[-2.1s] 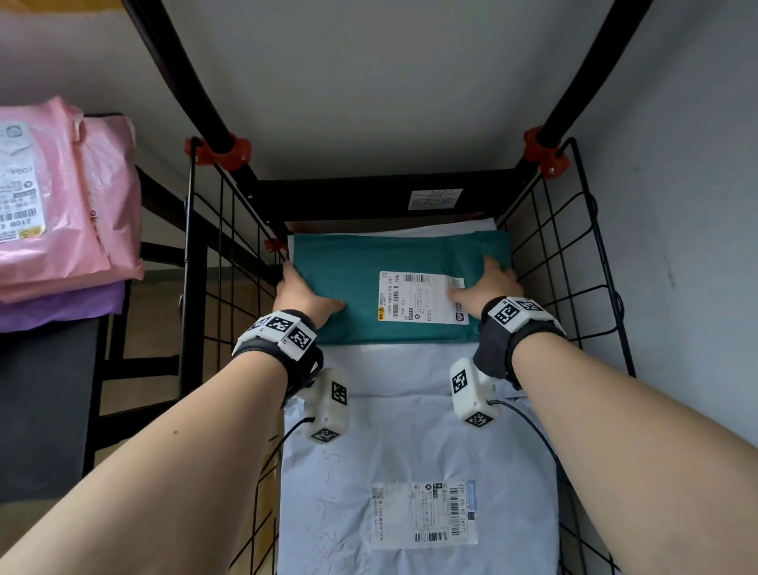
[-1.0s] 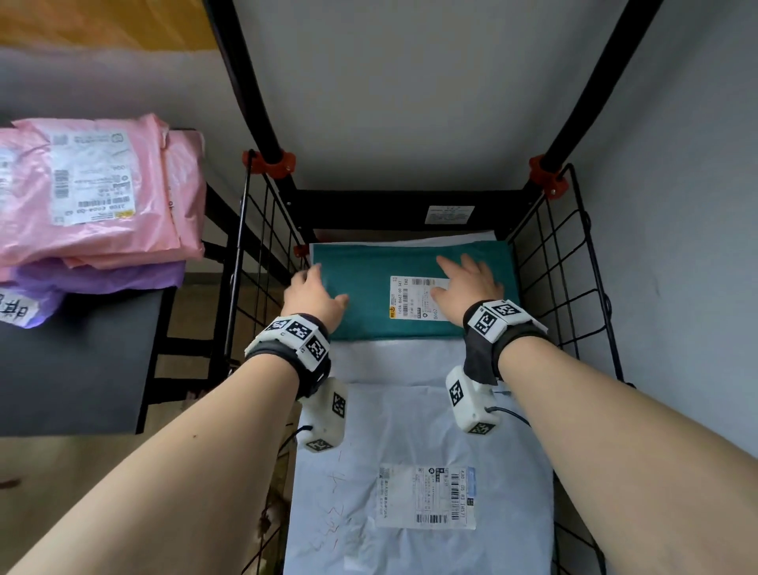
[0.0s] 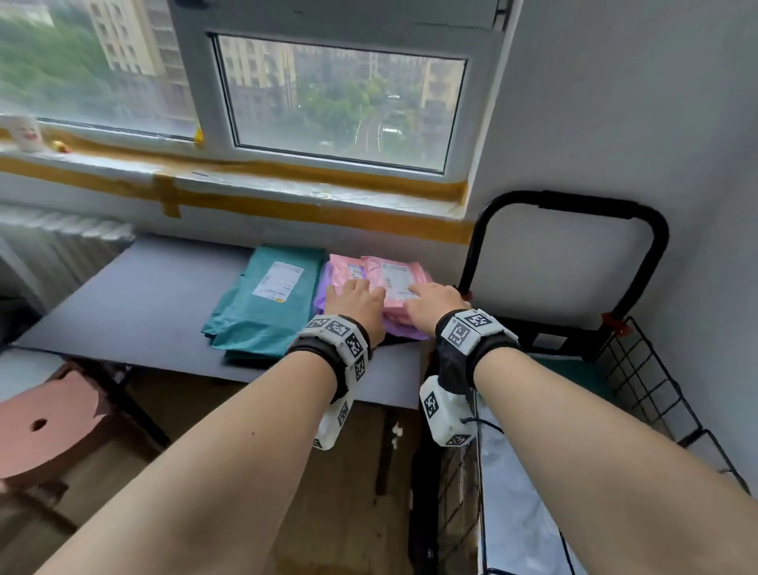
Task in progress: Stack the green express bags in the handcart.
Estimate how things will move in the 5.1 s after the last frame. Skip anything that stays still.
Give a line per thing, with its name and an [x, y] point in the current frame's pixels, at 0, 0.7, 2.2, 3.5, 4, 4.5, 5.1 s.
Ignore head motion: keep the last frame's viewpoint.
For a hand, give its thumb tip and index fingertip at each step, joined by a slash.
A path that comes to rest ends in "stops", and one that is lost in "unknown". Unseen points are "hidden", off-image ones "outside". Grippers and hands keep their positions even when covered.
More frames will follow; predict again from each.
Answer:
green express bag: [270, 299] [270, 299] [266, 291] [296, 246] [412, 311] [586, 415] [611, 410]
left hand: [380, 319]/[381, 290] [221, 322]/[227, 300] [242, 259]/[239, 267] [273, 233]/[249, 190] [394, 275]/[417, 214] [569, 356]/[569, 349] [584, 361]/[581, 365]
right hand: [411, 303]/[409, 292] [284, 302]/[279, 293] [288, 266]/[300, 255] [331, 253]/[333, 254] [461, 310]/[463, 319] [617, 390]/[617, 393] [675, 402]/[666, 370]

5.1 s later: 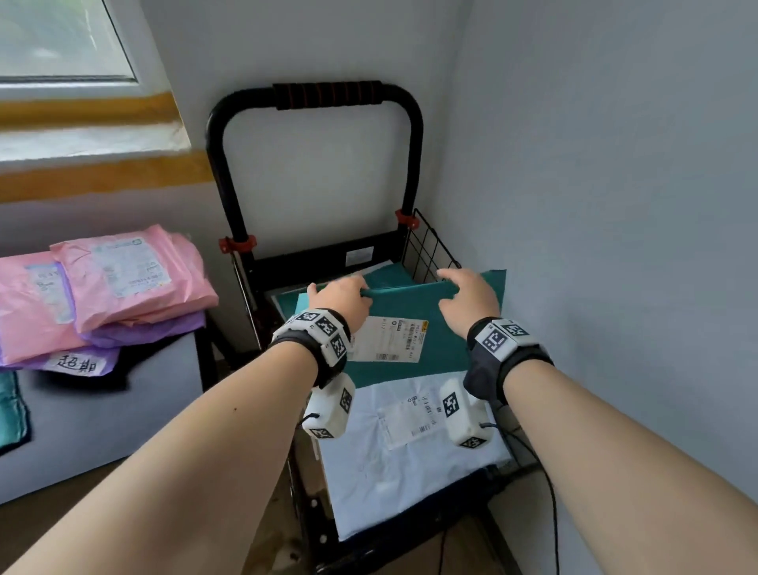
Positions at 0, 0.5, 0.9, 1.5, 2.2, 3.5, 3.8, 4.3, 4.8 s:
green express bag: [400, 332] [387, 329] [384, 352] [378, 358] [372, 364] stops
left hand: [365, 292]/[366, 295] [353, 311]/[354, 312] [351, 331]/[348, 326] [331, 337]/[284, 336] [352, 343]/[329, 313] [347, 328]/[329, 300] [311, 310]/[301, 282] [32, 417]/[35, 366] outside
right hand: [448, 301]/[437, 270] [420, 320]/[411, 302] [412, 339]/[406, 318] [405, 342]/[426, 312] [394, 350]/[385, 304] [387, 319]/[382, 292] [349, 299]/[337, 278] [85, 382]/[89, 351] outside

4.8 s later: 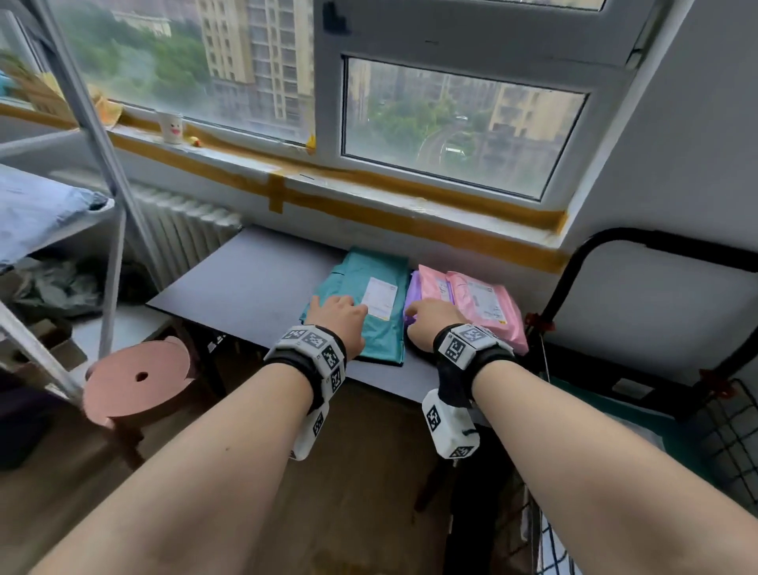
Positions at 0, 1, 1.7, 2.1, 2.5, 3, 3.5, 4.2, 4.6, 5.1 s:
green express bag: [373, 302] [373, 302] [364, 300] [366, 299] [349, 266] [315, 222] [352, 212] [548, 324] [704, 448] [696, 517]
left hand: [362, 329]/[365, 307] [340, 284]/[337, 279] [344, 272]/[346, 260] [352, 269]/[345, 268] [331, 240]/[326, 240] [305, 221]/[301, 224] [336, 225]/[335, 224] [476, 289]/[452, 272] [585, 416]/[577, 402] [598, 479]/[583, 471]
right hand: [416, 325]/[406, 317] [381, 281]/[378, 286] [375, 283]/[374, 280] [363, 283]/[367, 276] [340, 260]/[358, 260] [347, 254]/[353, 244] [379, 252]/[416, 234] [612, 383]/[592, 347] outside outside

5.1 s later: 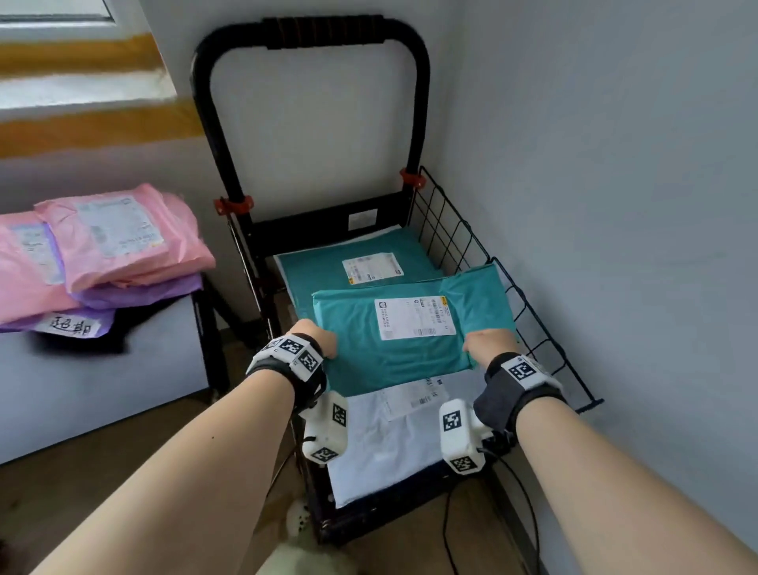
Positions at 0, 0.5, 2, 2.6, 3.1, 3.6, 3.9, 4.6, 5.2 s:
green express bag: [196, 376] [196, 376] [381, 305] [372, 313] stops
green express bag: [412, 330] [401, 361] [405, 357] [405, 357] [405, 373] [390, 372] stops
left hand: [331, 357]/[322, 352] [337, 377]/[317, 372] [307, 308]/[302, 314] [313, 326]/[291, 337] [314, 349]/[299, 346] [311, 320]/[295, 313] [319, 280]/[307, 254] outside outside
right hand: [469, 344]/[468, 350] [458, 331]/[463, 327] [424, 274]/[429, 272] [428, 293]/[441, 285] [451, 309]/[451, 296] [429, 281]/[420, 266] [383, 251]/[371, 235] [38, 324]/[51, 297] outside

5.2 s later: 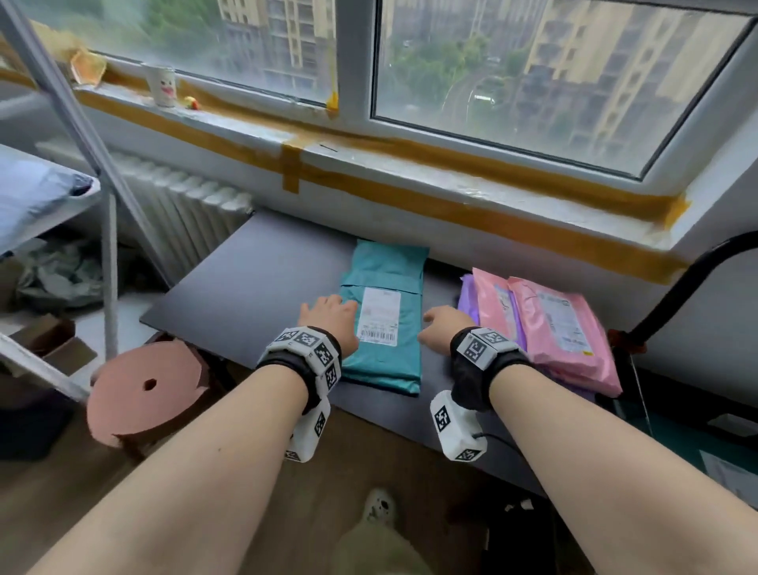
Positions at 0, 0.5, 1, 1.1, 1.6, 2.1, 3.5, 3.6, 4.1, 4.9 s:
green express bag: [391, 257] [391, 257] [356, 242] [355, 245] [345, 245] [384, 271] outside outside outside outside
small green express bag with folded flap: [381, 326] [381, 326] [338, 303] [339, 309] [326, 307] [320, 292] stops
left hand: [351, 330]/[354, 304] [345, 296]/[336, 287] [302, 263]/[302, 267] [300, 268]/[301, 272] [285, 271]/[283, 273] [325, 236]/[317, 218] [751, 440]/[736, 418] outside outside outside
right hand: [428, 331]/[425, 321] [415, 284]/[418, 281] [399, 278]/[399, 278] [386, 279]/[382, 276] [366, 275]/[367, 273] [406, 225]/[401, 232] outside outside outside outside

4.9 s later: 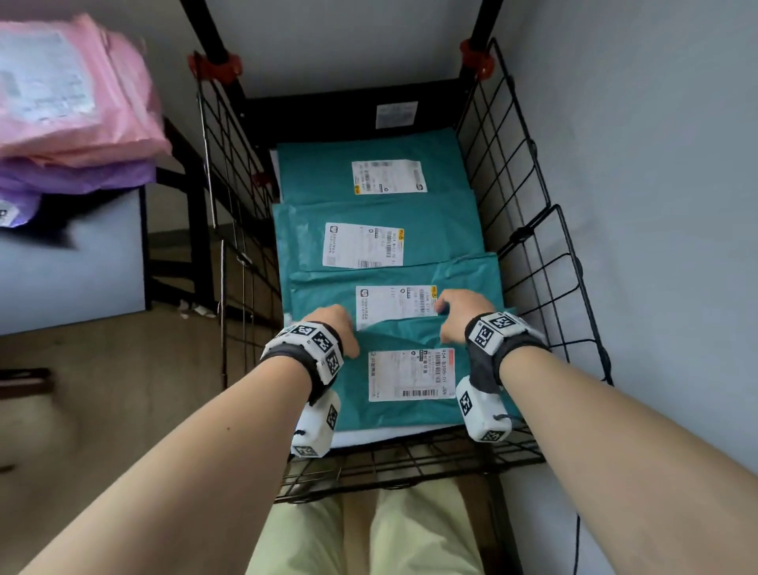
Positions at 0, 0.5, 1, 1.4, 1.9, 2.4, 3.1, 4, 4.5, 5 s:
left hand: [351, 355]/[347, 343] [361, 335]/[345, 271] [357, 324]/[334, 248] [313, 218]/[300, 153] outside outside outside outside outside outside
right hand: [450, 333]/[438, 315] [428, 314]/[424, 263] [417, 308]/[412, 248] [379, 217]/[375, 167] [23, 177]/[39, 111] outside outside outside outside outside

